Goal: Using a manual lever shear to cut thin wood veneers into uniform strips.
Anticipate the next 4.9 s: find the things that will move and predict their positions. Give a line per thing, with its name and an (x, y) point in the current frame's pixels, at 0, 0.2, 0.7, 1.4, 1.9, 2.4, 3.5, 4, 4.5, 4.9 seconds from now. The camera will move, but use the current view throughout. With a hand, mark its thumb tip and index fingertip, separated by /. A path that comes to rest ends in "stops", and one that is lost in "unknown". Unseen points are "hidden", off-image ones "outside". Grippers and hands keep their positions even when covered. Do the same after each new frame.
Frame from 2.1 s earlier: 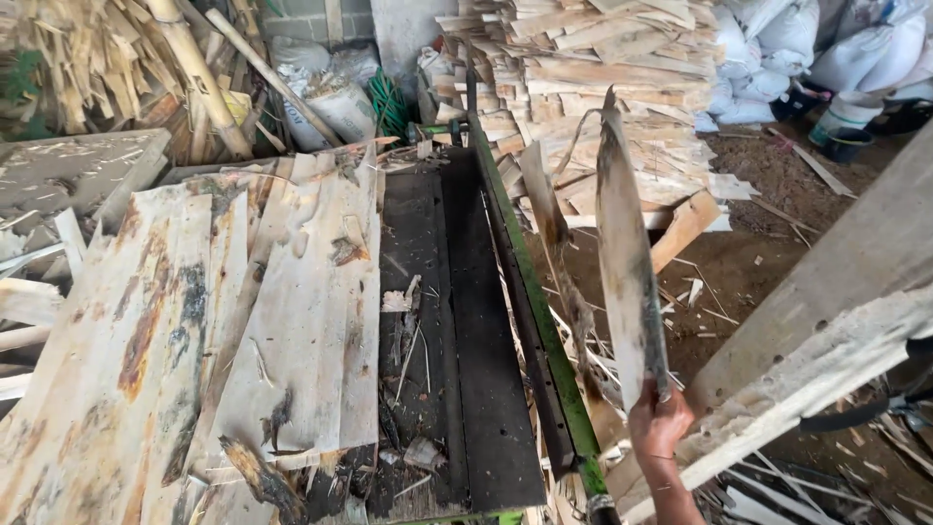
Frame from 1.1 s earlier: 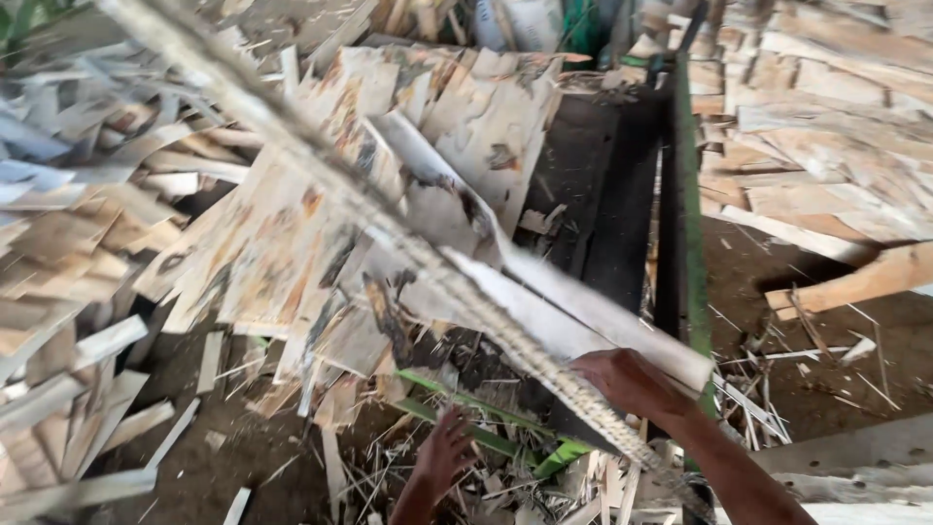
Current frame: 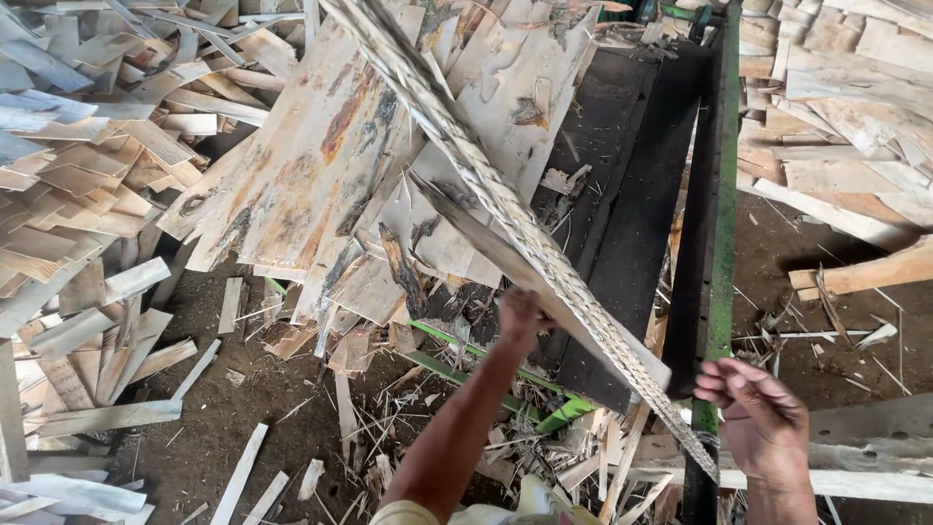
tapered veneer strip with grey edge: (532, 280) (462, 294) (423, 304) (428, 328) (337, 276) (429, 335) (489, 290) (503, 289) (428, 279) (337, 270)
pale veneer piece with knot: (474, 203) (485, 218) (442, 175) (437, 158) (442, 164) (461, 147) (398, 152) (365, 142) stops
narrow veneer sliver: hidden hidden hidden hidden hidden (388, 136) (347, 137) (325, 135) stops
left hand: (534, 289)/(540, 288) (461, 307)/(465, 306) (435, 344)/(437, 342) (424, 350)/(428, 348) (346, 303)/(354, 307) (403, 380)/(407, 373) (482, 321)/(482, 313) (465, 341)/(483, 349) (445, 311)/(445, 305) (351, 313)/(355, 303)
right hand: (735, 388)/(728, 372) (788, 408)/(780, 404) (595, 448)/(587, 446) (469, 366)/(472, 362) (506, 361)/(511, 358) (571, 314)/(579, 321) (539, 325)/(522, 338) (532, 355)/(545, 328) (467, 389)/(470, 365) (503, 323)/(521, 290)

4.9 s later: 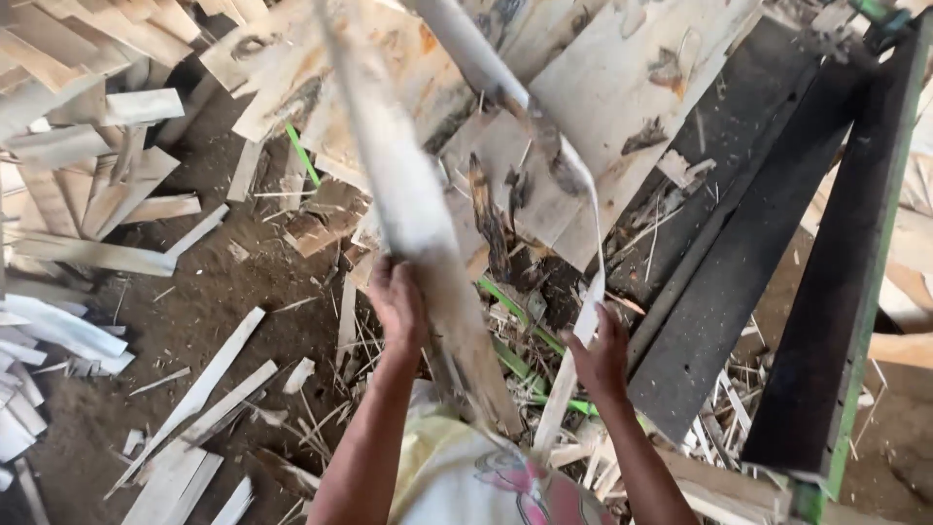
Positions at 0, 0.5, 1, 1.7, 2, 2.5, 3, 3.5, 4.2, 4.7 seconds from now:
tapered veneer strip with grey edge: (413, 226) (334, 171) (377, 25) stops
pale veneer piece with knot: (496, 80) (400, 82) (419, 148) (404, 121) (499, 97) (564, 67) (458, 153) (426, 187) (472, 260) (591, 305)
narrow veneer sliver: (471, 52) (471, 52) (471, 52) (303, 16) outside (668, 85) stops
left hand: (405, 274)/(413, 264) (310, 163)/(311, 160) (345, 48)/(349, 56) (321, 128)/(332, 145) (309, 92)/(318, 99) (464, 118)/(454, 124) (438, 169)/(439, 174) (413, 204)/(411, 197) (453, 256)/(450, 238) (555, 300)/(547, 285)
right hand: (564, 339)/(596, 311) (634, 324)/(641, 312) (625, 325)/(654, 309) (519, 216)/(531, 225) (593, 242)/(603, 250) (641, 243)/(648, 237) (597, 296)/(615, 278) (549, 374)/(553, 360) (594, 511)/(629, 506) outside

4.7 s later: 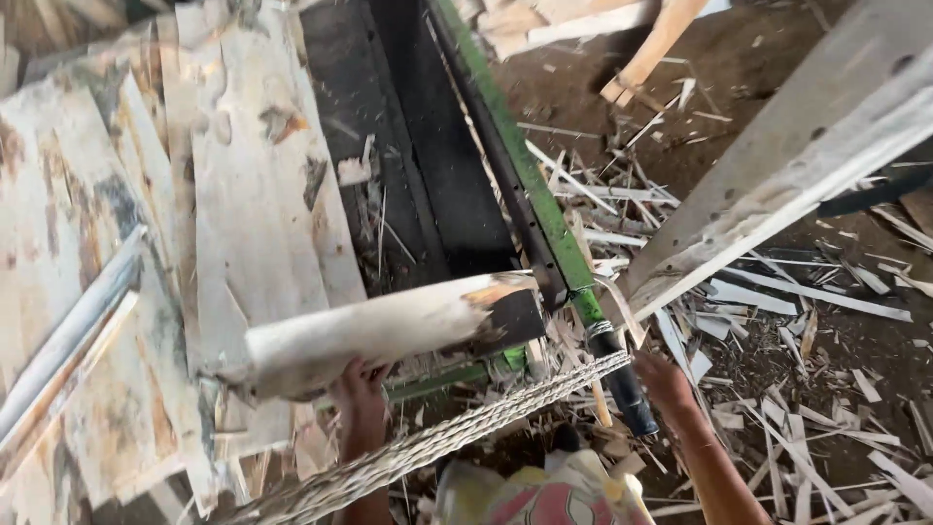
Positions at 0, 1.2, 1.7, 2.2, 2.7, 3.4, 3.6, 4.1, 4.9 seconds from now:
pale veneer piece with knot: (379, 332) (450, 282) (445, 278) (444, 287) (459, 321) (481, 406) (475, 396) (444, 318) (497, 226)
green shear lever blade: (507, 146) (521, 130) (508, 143) (523, 135) (523, 151) (540, 163) (540, 163) (540, 163) (519, 149)
left hand: (362, 358)/(354, 350) (448, 307)/(445, 308) (440, 299)/(439, 301) (433, 305)/(411, 290) (416, 334)/(420, 328) (436, 407)/(440, 408) (432, 412)/(438, 409) (423, 358)/(424, 352) (482, 260)/(471, 241)
right hand: (646, 361)/(640, 349) (679, 305)/(638, 306) (621, 359)/(614, 332) (611, 347)/(617, 334) (641, 365)/(623, 332) (557, 337)/(554, 311) (569, 331)/(563, 311) (655, 337)/(670, 327) (616, 359)/(617, 322)

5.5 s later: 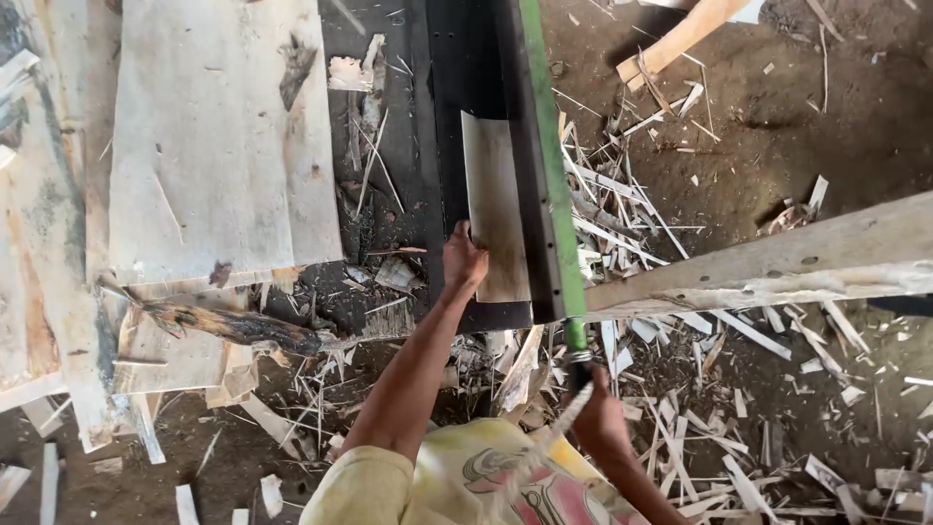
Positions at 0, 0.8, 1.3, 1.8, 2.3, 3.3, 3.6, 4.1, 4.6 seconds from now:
pale veneer piece with knot: (496, 209) (461, 218) (472, 222) (504, 220) (496, 211) (475, 204) (452, 232) (370, 356) hidden
green shear lever blade: (545, 146) (543, 140) (547, 146) (557, 145) (536, 134) (525, 141) (528, 129) (592, 86) (592, 86)
left hand: (475, 245)/(471, 222) (490, 268)/(444, 241) (455, 259)/(444, 254) (495, 252)/(483, 252) (490, 252)/(484, 245) (477, 240)/(470, 242) (473, 281)/(465, 277) (385, 424)/(369, 389) outside
right hand: (580, 386)/(582, 372) (580, 412)/(580, 379) (577, 415)/(587, 379) (598, 432)/(609, 382) (577, 423)/(588, 369) (559, 401)/(570, 370) (559, 406)/(576, 377) unknown

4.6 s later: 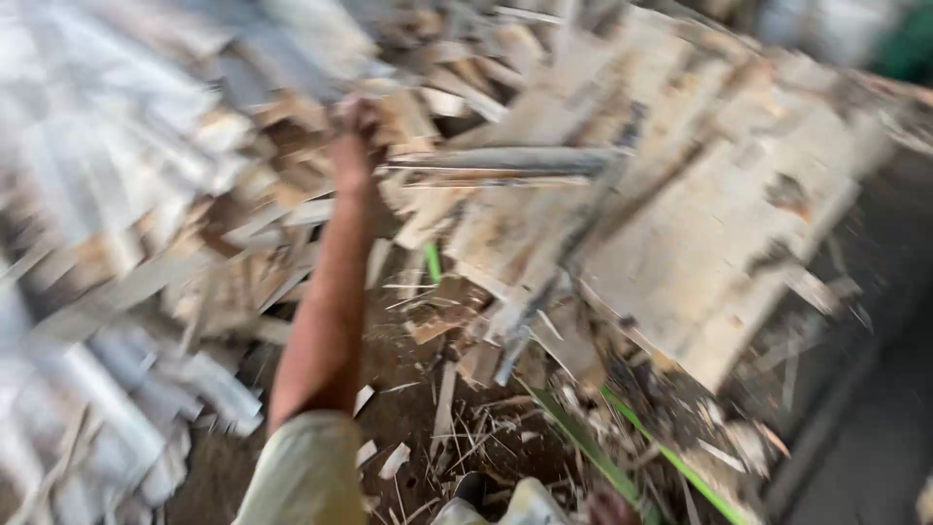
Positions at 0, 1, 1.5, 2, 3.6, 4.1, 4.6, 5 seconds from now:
tapered veneer strip with grey edge: (503, 157) (503, 157) (503, 157) (503, 157) (503, 157) (539, 174) (589, 143) (556, 243)
narrow veneer sliver: (496, 181) (496, 181) (496, 181) (496, 181) (496, 181) (551, 187) (622, 124) (559, 254)
long veneer strip with black stains: (583, 197) (583, 197) (583, 197) (583, 197) (668, 200) (650, 245) (643, 225) (636, 203)
left hand: (370, 112)/(360, 105) (593, 285)/(591, 273) (591, 307)/(586, 290) (522, 323)/(501, 315) (492, 208)/(486, 184) (487, 200)/(486, 180) (519, 206)/(527, 210) (537, 289)/(542, 287)

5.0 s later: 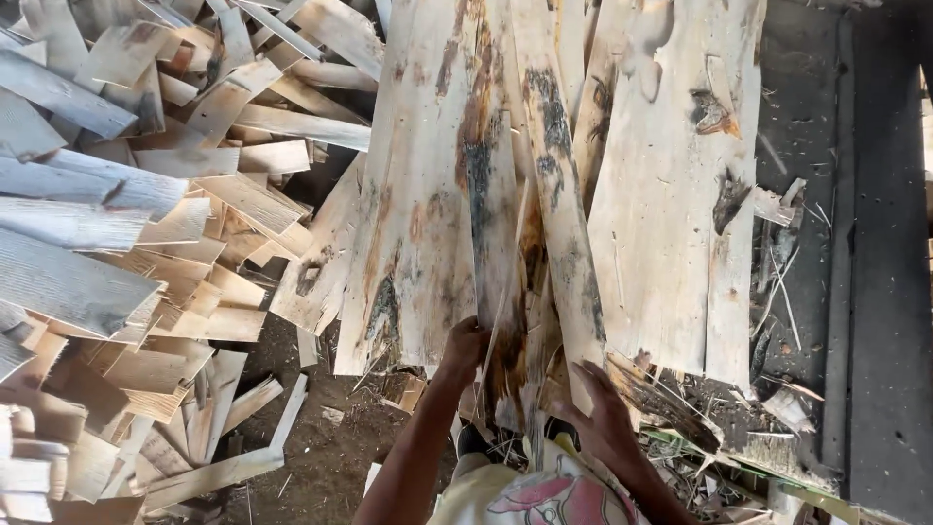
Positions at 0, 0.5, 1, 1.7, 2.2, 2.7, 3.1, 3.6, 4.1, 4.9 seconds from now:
tapered veneer strip with grey edge: (496, 277) (526, 285) (527, 295) (513, 316) (671, 401) (716, 417) (844, 463) (865, 420) (876, 396) outside
narrow veneer sliver: (507, 292) (540, 360) (559, 355) (695, 374) (729, 445) outside hidden hidden hidden hidden
left hand: (494, 327)/(497, 320) (516, 354)/(514, 337) (518, 357)/(514, 349) (528, 357)/(511, 331) (616, 383)/(599, 370) (643, 391)/(629, 377) (738, 424)/(708, 395) (809, 409)/(776, 400) (829, 401)/(797, 394) (834, 411)/(813, 400)
right hand: (560, 399)/(585, 359) (537, 361)/(519, 362) (555, 389)/(553, 379) (666, 470)/(656, 460) outside outside outside outside outside outside

